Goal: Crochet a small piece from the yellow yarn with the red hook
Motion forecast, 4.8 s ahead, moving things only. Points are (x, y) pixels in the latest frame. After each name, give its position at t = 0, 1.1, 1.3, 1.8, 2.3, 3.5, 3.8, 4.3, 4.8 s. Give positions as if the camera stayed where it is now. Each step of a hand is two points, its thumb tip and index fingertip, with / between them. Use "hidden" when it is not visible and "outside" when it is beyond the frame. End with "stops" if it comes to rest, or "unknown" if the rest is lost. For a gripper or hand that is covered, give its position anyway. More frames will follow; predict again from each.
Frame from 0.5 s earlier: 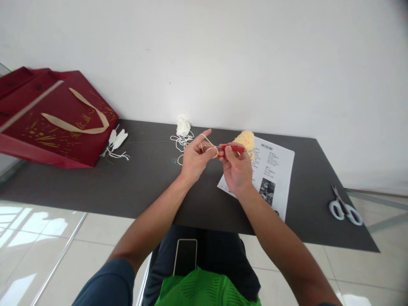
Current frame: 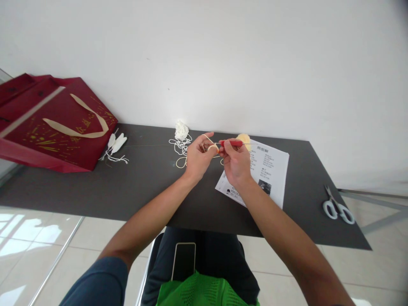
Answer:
red crochet hook: (231, 144) (238, 152) (238, 153) (237, 156) (234, 157) (236, 153) (236, 155) (223, 167) (226, 161)
left hand: (218, 148)/(214, 134) (213, 152)/(209, 140) (213, 152)/(209, 140) (212, 151)/(208, 140) (209, 150)/(204, 140) (211, 151)/(206, 139) (210, 151)/(206, 140) (208, 149)/(202, 140) (211, 148)/(207, 137)
right hand: (224, 139)/(227, 142) (228, 149)/(234, 150) (227, 152)/(234, 151) (226, 153)/(232, 153) (224, 155)/(228, 154) (226, 153)/(232, 152) (225, 154)/(231, 152) (216, 164)/(212, 161) (216, 160)/(215, 156)

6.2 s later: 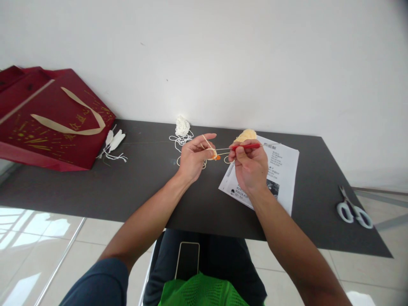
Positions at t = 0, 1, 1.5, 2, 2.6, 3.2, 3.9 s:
red crochet hook: (245, 146) (235, 148) (229, 162) (240, 145) (245, 146) (238, 146) (233, 148)
left hand: (217, 153)/(215, 137) (216, 148)/(211, 128) (214, 143)/(211, 134) (217, 147)/(212, 134) (214, 151)/(215, 137) (217, 149)/(217, 145) (219, 150)/(213, 132)
right hand: (235, 147)/(242, 146) (227, 147)/(231, 145) (219, 158)/(218, 152) (233, 145)/(237, 144) (233, 147)/(240, 146) (234, 145)/(235, 145) (228, 146)/(229, 146)

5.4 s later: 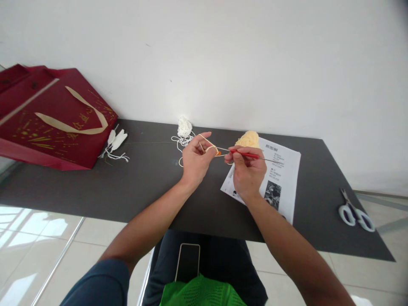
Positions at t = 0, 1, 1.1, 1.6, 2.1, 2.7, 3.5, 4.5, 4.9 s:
red crochet hook: (244, 154) (232, 160) (232, 160) (228, 163) (243, 149) (247, 153) (250, 150) (239, 150) (231, 160)
left hand: (217, 148)/(211, 134) (209, 145)/(205, 136) (209, 145)/(205, 136) (215, 145)/(208, 135) (221, 150)/(214, 134) (216, 152)/(213, 131) (218, 156)/(218, 137) (220, 149)/(211, 125) (218, 145)/(209, 126)
right hand: (234, 152)/(240, 151) (224, 159)/(224, 150) (224, 158)/(223, 150) (220, 162)/(219, 155) (233, 149)/(238, 148) (235, 152)/(241, 152) (240, 149)/(247, 149) (231, 147)/(234, 145) (224, 159)/(223, 153)

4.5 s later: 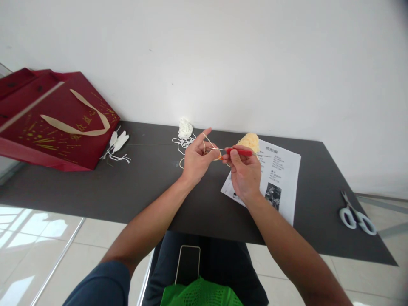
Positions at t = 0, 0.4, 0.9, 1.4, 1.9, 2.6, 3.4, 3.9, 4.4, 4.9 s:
red crochet hook: (239, 152) (231, 162) (236, 154) (241, 148) (247, 147) (248, 149) (242, 150) (237, 150) (241, 151) (246, 153)
left hand: (220, 151)/(212, 128) (219, 147)/(210, 129) (219, 147)/(214, 136) (223, 152)/(212, 133) (222, 151)/(210, 130) (217, 158)/(220, 136) (224, 155)/(223, 150) (220, 152)/(213, 131) stops
right hand: (232, 150)/(234, 147) (225, 161)/(224, 155) (228, 153)/(228, 149) (235, 148)/(237, 149) (240, 146)/(244, 148) (241, 148)/(247, 149) (238, 147)/(239, 148) (232, 149)/(234, 149) (235, 150)/(238, 151) (237, 151)/(243, 152)

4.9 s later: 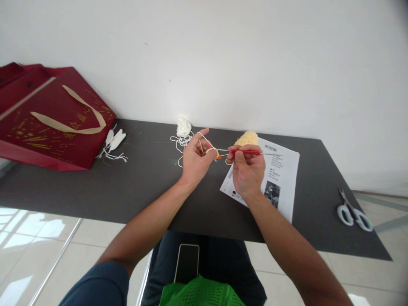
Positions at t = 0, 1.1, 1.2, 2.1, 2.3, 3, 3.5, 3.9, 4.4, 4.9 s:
red crochet hook: (245, 151) (228, 169) (228, 169) (245, 153) (243, 157) (245, 148) (239, 148) (239, 150) (228, 164) (244, 147)
left hand: (217, 151)/(210, 130) (213, 146)/(204, 134) (214, 146)/(204, 134) (220, 151)/(212, 134) (216, 152)/(209, 131) (219, 153)/(216, 139) (219, 150)/(214, 132) (220, 149)/(211, 127) (218, 146)/(211, 132) (220, 149)/(211, 131)
right hand: (236, 150)/(242, 150) (218, 166)/(218, 161) (219, 166)/(217, 160) (234, 152)/(239, 151) (234, 155)/(238, 154) (237, 147)/(240, 148) (234, 146)/(235, 147) (231, 149)/(232, 147) (220, 162)/(220, 155) (237, 146)/(238, 146)

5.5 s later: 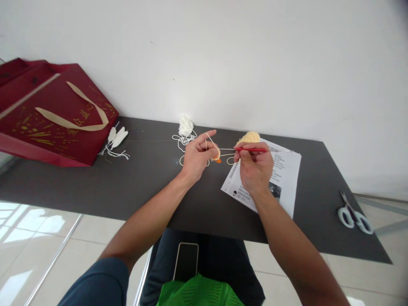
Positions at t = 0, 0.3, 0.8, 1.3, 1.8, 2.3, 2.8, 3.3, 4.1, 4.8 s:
red crochet hook: (251, 149) (251, 149) (250, 147) (237, 149) (239, 150) (245, 151) (247, 153) (236, 162) (242, 152) (249, 153)
left hand: (220, 151)/(216, 132) (218, 154)/(219, 135) (219, 155)/(222, 143) (223, 150)/(216, 128) (220, 151)/(216, 132) (220, 151)/(216, 132) (219, 151)/(215, 132) (216, 147)/(210, 134) (221, 148)/(217, 133) (219, 152)/(216, 132)
right hand: (241, 148)/(246, 149) (242, 148)/(247, 149) (243, 147)/(246, 147) (232, 148)/(234, 148) (234, 149)/(236, 149) (236, 149)/(240, 150) (237, 151)/(243, 151) (229, 160)/(229, 157) (233, 151)/(234, 149) (239, 152)/(242, 152)

